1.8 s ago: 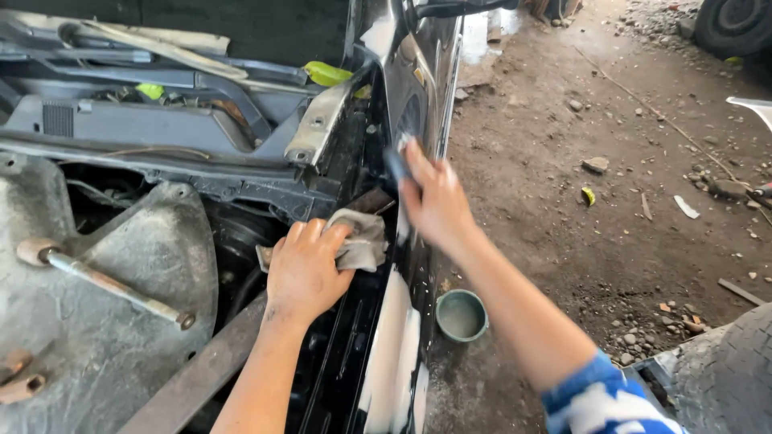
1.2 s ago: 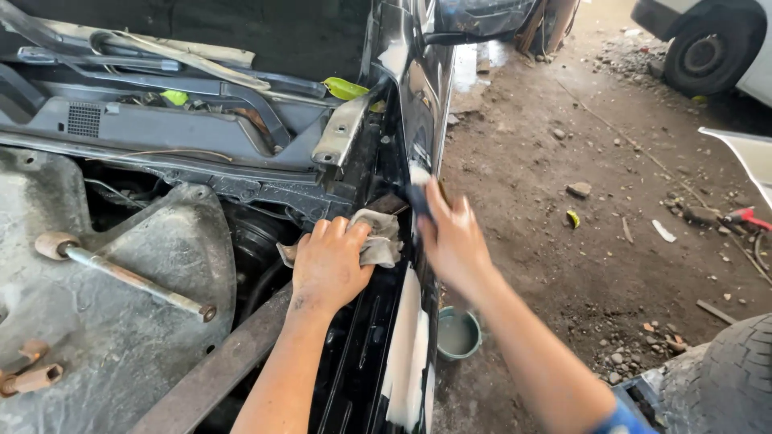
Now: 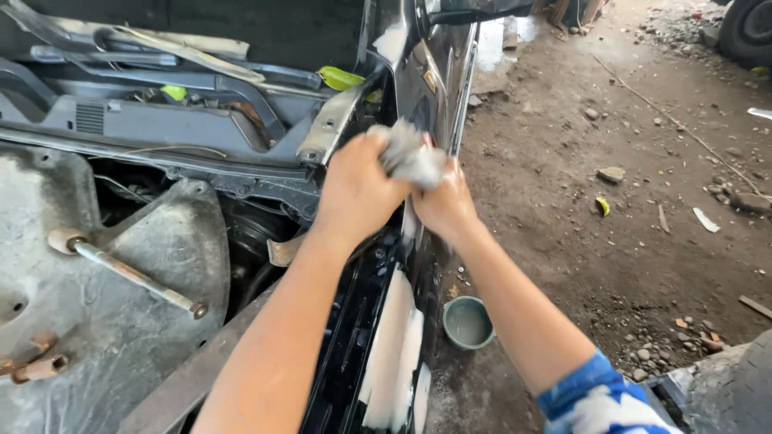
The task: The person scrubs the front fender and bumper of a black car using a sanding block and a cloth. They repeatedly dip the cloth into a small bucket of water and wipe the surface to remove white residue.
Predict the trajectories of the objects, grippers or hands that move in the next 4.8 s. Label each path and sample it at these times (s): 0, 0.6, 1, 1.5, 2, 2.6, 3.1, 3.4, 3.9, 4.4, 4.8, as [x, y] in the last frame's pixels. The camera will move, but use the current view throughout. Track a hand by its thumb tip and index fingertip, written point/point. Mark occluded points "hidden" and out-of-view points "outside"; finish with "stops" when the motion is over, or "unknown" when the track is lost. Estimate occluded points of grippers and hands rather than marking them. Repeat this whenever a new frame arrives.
beige cloth rag: [408, 154] [344, 238] [347, 241] [342, 240] [346, 242] [346, 242] [346, 242] [344, 242] [344, 245] [344, 254] [341, 253]
wooden sanding block with dark sandpaper: hidden [405, 232] [411, 225] [414, 230] [398, 232] [403, 155] [414, 185] [422, 191] [420, 163] [408, 198] [387, 175]
left hand: [406, 176]/[391, 152] [337, 254]/[330, 227] [337, 253]/[331, 228] [334, 253]/[328, 229] [337, 255]/[328, 230] [337, 253]/[331, 226] [335, 255]/[329, 227] [336, 258]/[331, 228] [336, 259]/[328, 233] [334, 265]/[328, 236] [335, 267]/[329, 238]
right hand: [412, 187]/[417, 153] [408, 238]/[409, 188] [412, 223]/[412, 177] [417, 234]/[424, 186] [407, 236]/[404, 190] [405, 180]/[411, 137] [417, 206]/[427, 162] [423, 218]/[431, 174] [420, 194]/[430, 151] [412, 212]/[420, 166] [392, 199]/[396, 152]

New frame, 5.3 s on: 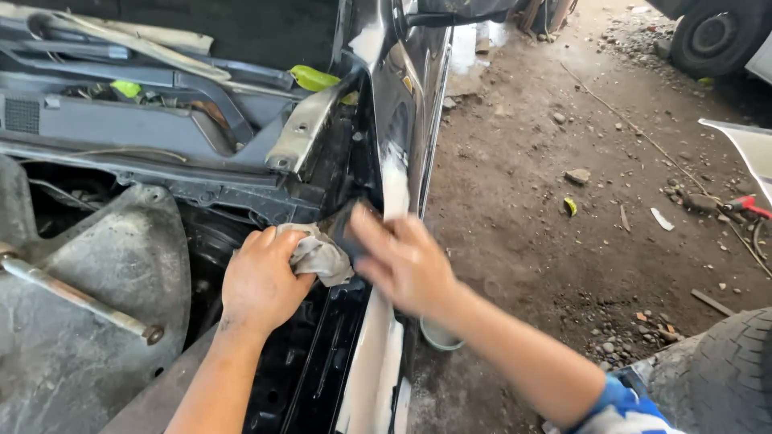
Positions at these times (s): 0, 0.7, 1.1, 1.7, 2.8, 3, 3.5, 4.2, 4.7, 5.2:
wooden sanding block with dark sandpaper: [351, 233] [399, 168] [400, 168] [392, 246] [391, 156] [378, 236] [393, 259] [401, 201] [395, 253] [389, 264]
right hand: [364, 250]/[361, 197] [400, 195]/[412, 152] [402, 192]/[414, 147] [400, 255]/[407, 204] [396, 195]/[400, 148] [390, 247]/[387, 198] [399, 266]/[400, 219] [400, 215]/[413, 167] [392, 230]/[407, 183] [395, 259]/[405, 210]

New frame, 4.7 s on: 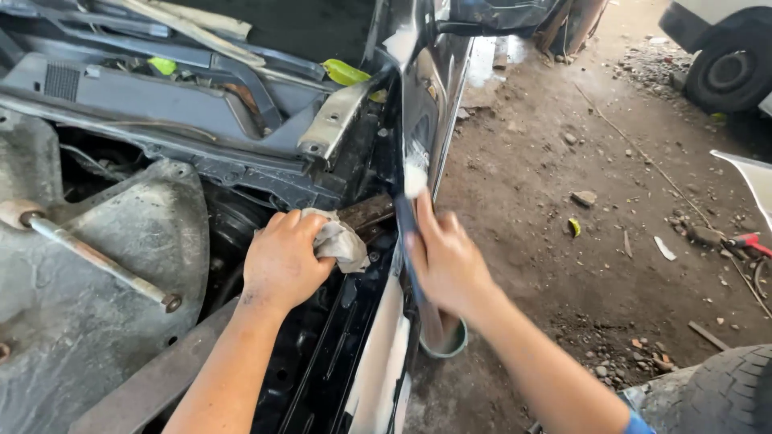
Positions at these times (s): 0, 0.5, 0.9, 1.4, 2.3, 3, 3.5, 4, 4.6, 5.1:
beige cloth rag: [339, 242] [337, 237] [337, 234] [336, 239] [339, 242] [431, 119] [369, 236] stops
wooden sanding block with dark sandpaper: [413, 247] [407, 257] [401, 268] [388, 256] [408, 287] [526, 375] [526, 381] [521, 341] [547, 243] [482, 158]
left hand: [330, 254]/[322, 227] [329, 252]/[321, 223] [328, 251]/[320, 221] [329, 249]/[321, 225] [344, 258]/[332, 239] [413, 126]/[416, 117] [370, 269]/[357, 205] [368, 275]/[328, 192] [450, 298]/[428, 216] [451, 225]/[428, 166]
right hand: [411, 224]/[428, 179] [413, 252]/[425, 205] [405, 267]/[416, 216] [401, 260]/[403, 212] [426, 322]/[423, 272] [527, 385]/[538, 354] [523, 377]/[536, 340] [518, 345]/[530, 307] [548, 253]/[545, 220] [489, 173]/[480, 145]

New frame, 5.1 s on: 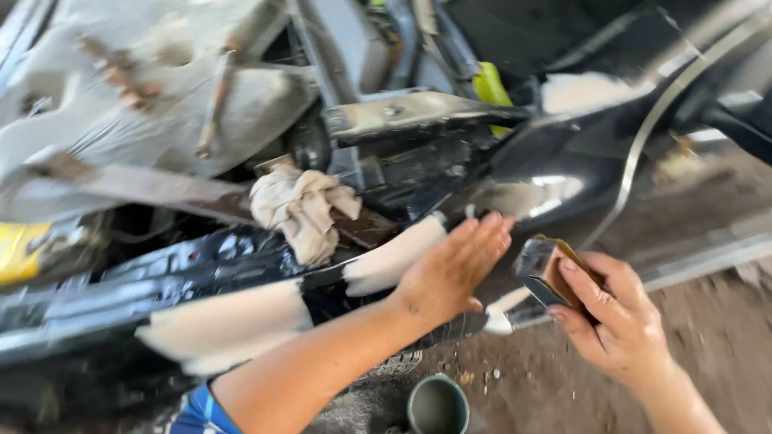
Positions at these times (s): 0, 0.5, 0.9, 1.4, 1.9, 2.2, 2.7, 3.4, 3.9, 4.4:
wooden sanding block with dark sandpaper: [557, 277] [425, 253] [523, 266] [514, 271] [490, 282] [468, 275] [493, 255] [419, 251] [447, 266] [430, 291]
left hand: [474, 309]/[500, 233] [300, 291]/[266, 275] [277, 298]/[269, 306] [284, 288]/[277, 300] [280, 295]/[274, 308] [278, 293]/[273, 308] [277, 289]/[273, 306] [276, 286]/[271, 303] [285, 294]/[277, 309] [282, 296]/[277, 311]
right hand: [554, 302]/[565, 262] [453, 266]/[422, 265] [526, 278]/[508, 278] [518, 287]/[503, 285] [496, 292]/[473, 286] [479, 290]/[449, 280] [498, 273]/[471, 254] [425, 267]/[410, 237] [426, 277]/[416, 277] [427, 326]/[387, 331]

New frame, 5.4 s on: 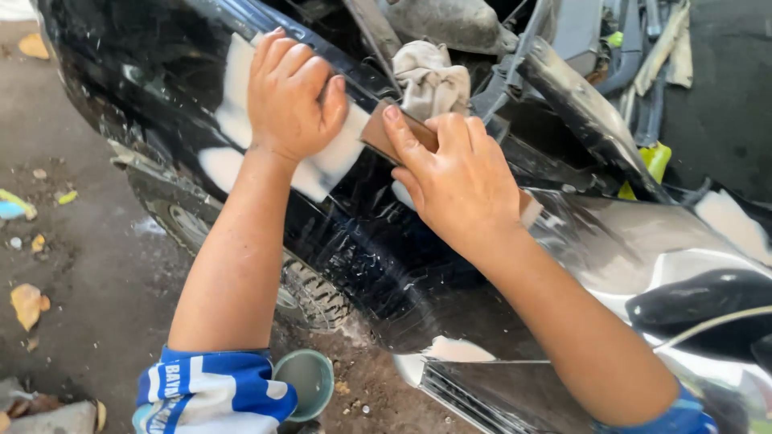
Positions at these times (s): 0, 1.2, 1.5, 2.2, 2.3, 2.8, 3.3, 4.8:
wooden sanding block with dark sandpaper: [416, 145] [527, 184] [520, 161] [530, 159] [453, 105] [526, 158] [485, 141] [467, 149]
left hand: [334, 81]/[319, 82] [533, 219]/[503, 151] [517, 195]/[536, 131] [510, 178]/[524, 122] [470, 147]/[476, 88] [509, 168]/[508, 123] [502, 170]/[505, 124] [492, 173]/[486, 129]
right hand: [405, 183]/[390, 119] [514, 263]/[575, 203] [544, 293]/[566, 243] [625, 262]/[640, 239] [618, 260]/[631, 234] [622, 265]/[633, 237] [628, 280]/[639, 253] [620, 294]/[629, 270]

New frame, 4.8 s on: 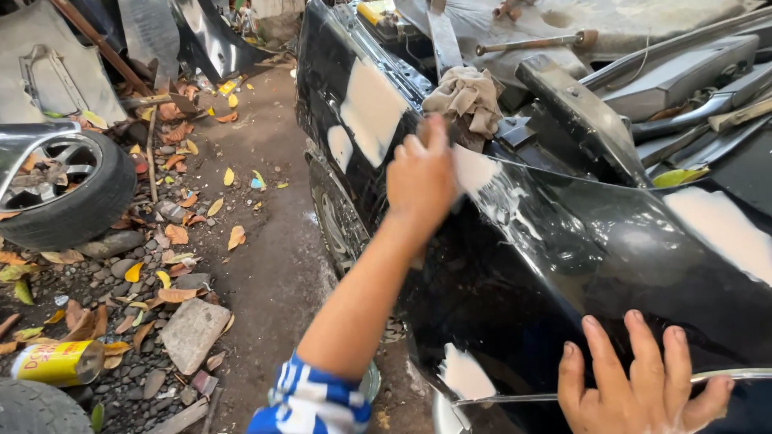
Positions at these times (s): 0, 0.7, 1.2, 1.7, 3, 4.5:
wooden sanding block with dark sandpaper: [434, 139] [440, 137] [474, 193] [486, 211] [471, 141] [408, 119]
left hand: [455, 168]/[448, 127] [461, 160]/[445, 119] [476, 164]/[460, 146] [406, 114]/[407, 97] [393, 104]/[390, 105] [385, 108]/[385, 109]
right hand: [580, 354]/[599, 334] [580, 332]/[594, 318] [440, 243]/[462, 181] [475, 243]/[475, 197] [463, 175]/[452, 127] [411, 149]/[415, 135]

